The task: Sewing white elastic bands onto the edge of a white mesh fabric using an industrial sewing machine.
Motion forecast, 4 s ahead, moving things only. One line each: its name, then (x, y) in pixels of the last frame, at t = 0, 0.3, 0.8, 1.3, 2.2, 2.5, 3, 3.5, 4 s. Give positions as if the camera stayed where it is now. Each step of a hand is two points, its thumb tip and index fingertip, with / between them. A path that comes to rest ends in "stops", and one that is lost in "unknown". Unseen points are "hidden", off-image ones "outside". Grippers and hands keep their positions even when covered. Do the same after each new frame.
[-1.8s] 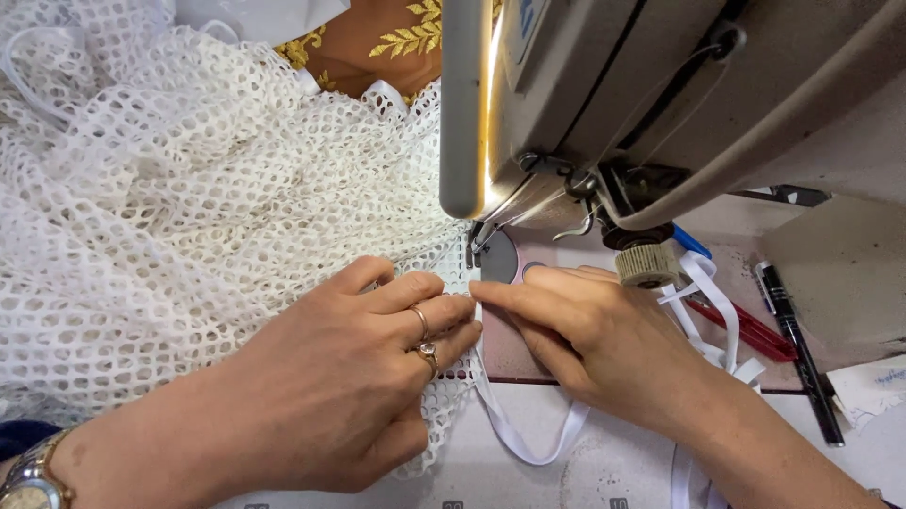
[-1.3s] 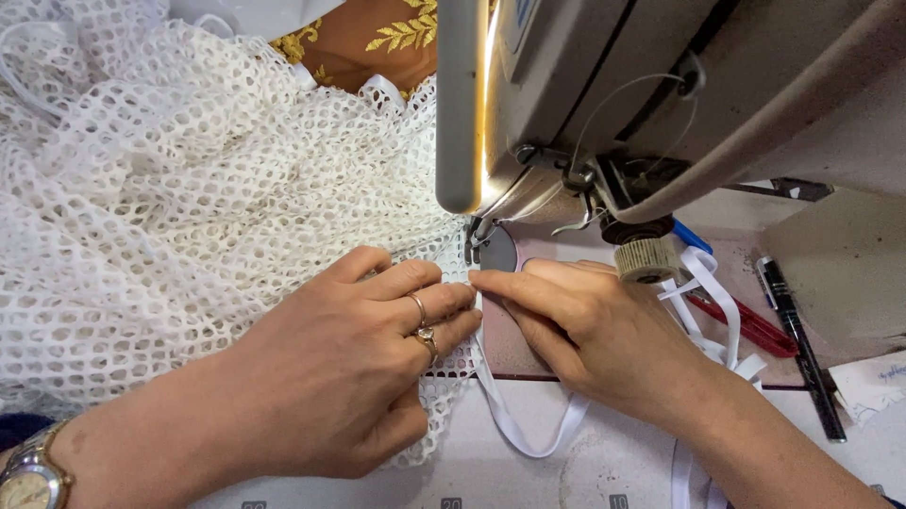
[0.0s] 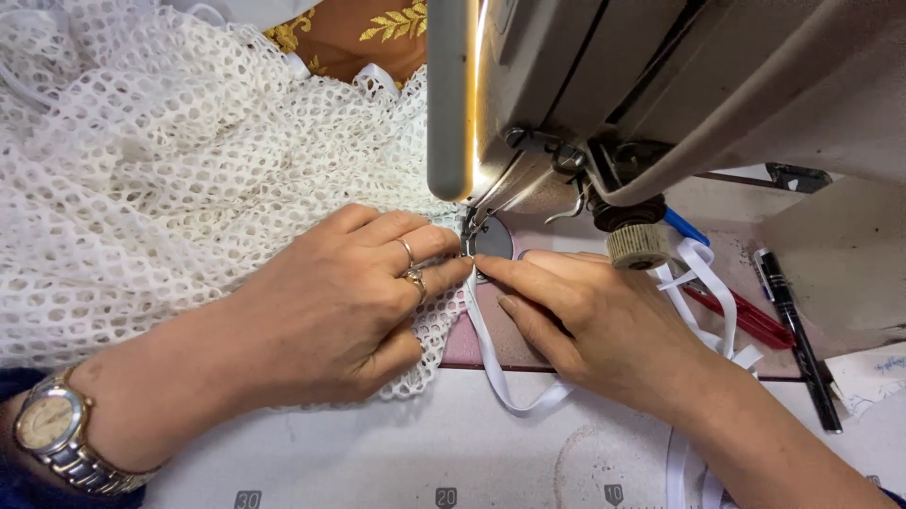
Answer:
white mesh fabric: (212, 184) (158, 205) (165, 226) (99, 261) outside (118, 323) (171, 316) (162, 232) (212, 231)
white elastic band: (510, 403) (504, 396) (494, 389) (493, 376) (670, 327) (670, 327) (670, 327) (670, 327) (538, 413)
left hand: (417, 330)/(473, 272) (398, 239)/(434, 196) (163, 70)/outside (152, 186)/(145, 87) outside outside (319, 276)/(359, 178) (430, 380)/(444, 227) (459, 396)/(437, 321)
right hand: (509, 301)/(474, 264) (509, 309)/(475, 274) (506, 321)/(470, 303) (487, 353)/(486, 356) outside outside outside/(505, 497) outside/(477, 474) (553, 451)/(583, 422)

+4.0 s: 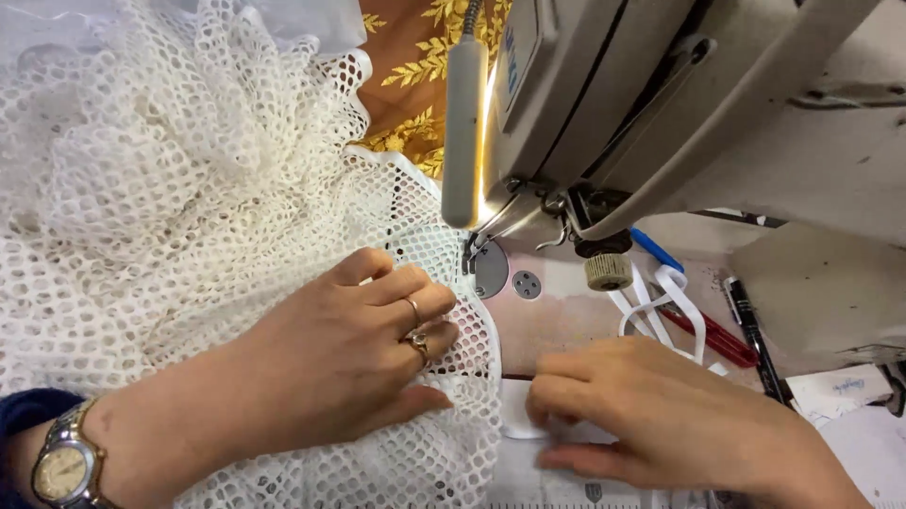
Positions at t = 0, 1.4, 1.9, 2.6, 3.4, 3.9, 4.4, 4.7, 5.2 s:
white mesh fabric: (226, 247) (247, 259) (258, 255) (257, 258) (258, 260) (261, 260) (260, 265) (260, 265) (256, 257)
white elastic band: (524, 428) (541, 483) (546, 489) (547, 492) (547, 494) (547, 494) (549, 495) (549, 496) (591, 475)
left hand: (448, 408)/(430, 336) (411, 398)/(466, 371) (453, 339)/(408, 359) (447, 432)/(421, 376) (424, 404)/(462, 333) (426, 388)/(440, 355) (429, 383)/(448, 355) (429, 386)/(448, 355) (427, 389)/(440, 364)
right hand: (534, 461)/(563, 434) (514, 372)/(465, 364) (515, 390)/(479, 380) (515, 395)/(480, 381) (515, 395)/(482, 382) (515, 393)/(484, 384) (518, 390)/(484, 381) (517, 395)/(483, 383) (526, 356)/(487, 352)

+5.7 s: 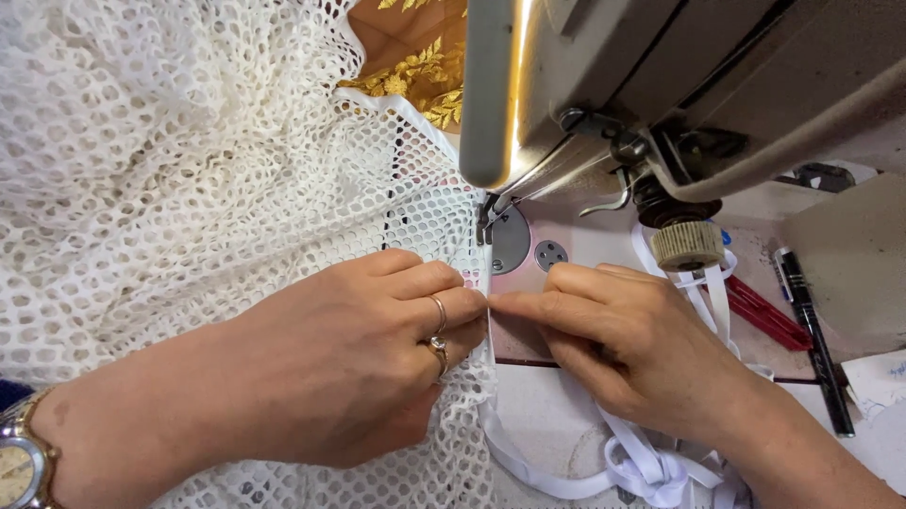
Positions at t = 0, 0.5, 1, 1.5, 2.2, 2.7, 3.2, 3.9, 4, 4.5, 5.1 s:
white elastic band: (623, 467) (627, 463) (631, 461) (631, 460) (627, 465) (622, 475) (614, 477) (586, 476) (584, 476) stops
left hand: (437, 373)/(464, 337) (432, 392)/(483, 328) (430, 390)/(468, 337) (429, 364)/(475, 318) (428, 349)/(484, 304) (427, 350)/(483, 305) (427, 350)/(482, 306) (436, 463)/(425, 367) (438, 465)/(442, 356) (441, 475)/(471, 330) (440, 478)/(473, 325)
right hand: (545, 328)/(491, 302) (541, 340)/(495, 317) (533, 305)/(493, 273) (527, 291)/(493, 256) (524, 298)/(492, 255) (552, 355)/(498, 339) (561, 375)/(508, 364) (544, 415)/(500, 398) (543, 415)/(509, 404) (536, 422)/(503, 402) (533, 426)/(508, 403)

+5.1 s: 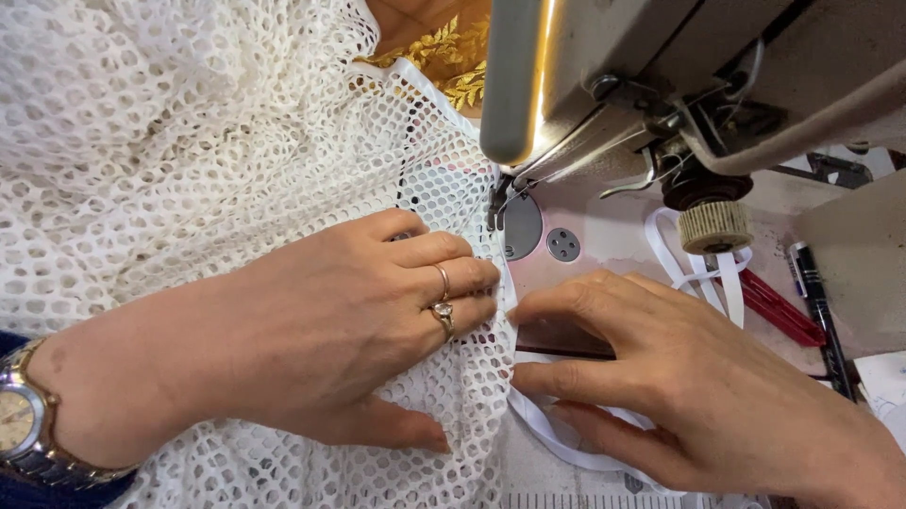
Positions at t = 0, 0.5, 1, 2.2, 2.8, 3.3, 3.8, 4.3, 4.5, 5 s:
white mesh fabric: (248, 205) (250, 206) (248, 202) (255, 194) (252, 191) (260, 179) (273, 177) (277, 178) (269, 180) (258, 184)
white elastic band: (587, 461) (587, 460) (593, 459) (635, 452) (637, 447) (641, 444) (639, 445) (640, 445) (637, 445) (632, 442)
left hand: (448, 457)/(485, 308) (453, 458)/(493, 324) (451, 456)/(489, 327) (452, 453)/(491, 324) (451, 451)/(485, 324) (443, 435)/(497, 318) (435, 410)/(491, 309) (433, 404)/(493, 304) (433, 404)/(497, 301) (435, 388)/(492, 296)
right hand: (544, 409)/(519, 385) (546, 407)/(519, 387) (561, 391)/(512, 375) (559, 320)/(501, 302) (553, 287)/(505, 258) (547, 290)/(502, 259) (529, 287)/(498, 244) (538, 286)/(498, 242) (542, 292)/(500, 256) (543, 292)/(500, 251)

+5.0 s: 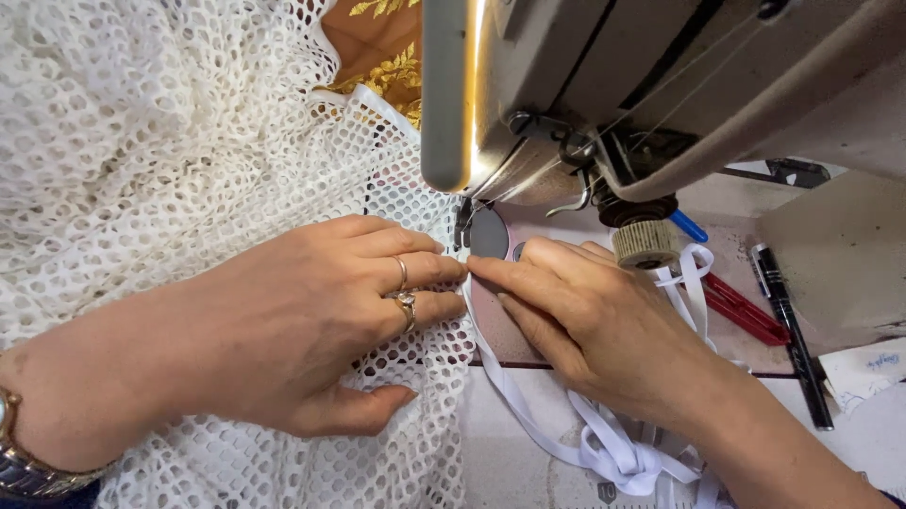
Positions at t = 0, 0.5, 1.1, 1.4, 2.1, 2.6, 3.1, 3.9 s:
white mesh fabric: (219, 212) (207, 213) (188, 214) (189, 216) (201, 220) (207, 230) stops
white elastic band: (602, 447) (569, 426) (532, 455) (539, 444) (544, 447) stops
left hand: (406, 405)/(459, 310) (396, 377)/(454, 298) (399, 374)/(456, 294) (400, 374)/(454, 295) (333, 393)/(407, 342) outside/(473, 406) (370, 445)/(362, 430) (397, 399)/(451, 332)
right hand: (511, 303)/(467, 265) (526, 483)/(549, 414) (513, 404)/(490, 372) (536, 352)/(471, 327) (527, 361)/(472, 344) (529, 363)/(481, 355) (525, 364)/(491, 355) (526, 367)/(490, 354)

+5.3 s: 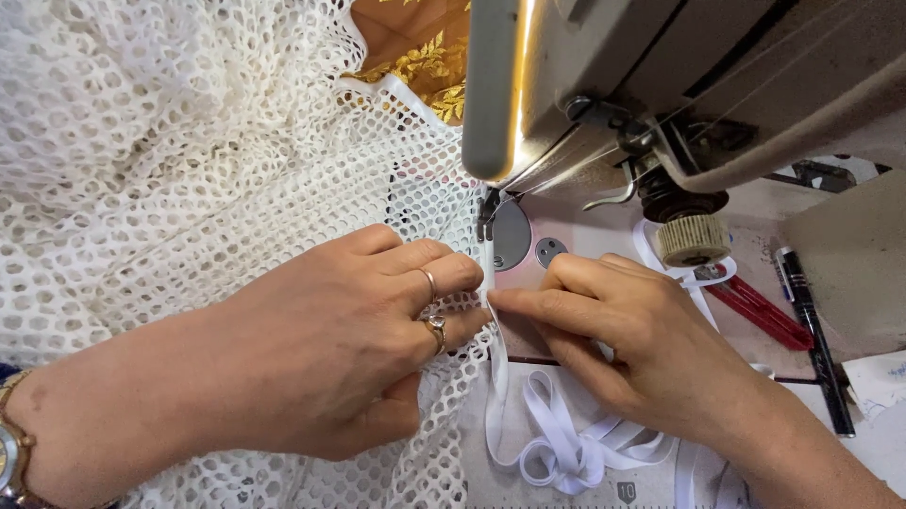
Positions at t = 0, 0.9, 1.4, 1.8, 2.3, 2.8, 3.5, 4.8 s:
left hand: (411, 387)/(473, 321) (438, 373)/(494, 282) (426, 356)/(466, 308) (422, 358)/(469, 294) (418, 338)/(469, 279) (423, 330)/(478, 267) (429, 475)/(392, 360) (463, 490)/(473, 342)
right hand: (543, 327)/(494, 305) (544, 298)/(502, 282) (534, 290)/(489, 256) (527, 285)/(492, 251) (524, 280)/(490, 246) (535, 340)/(484, 326) (543, 382)/(493, 368) (538, 385)/(502, 378)

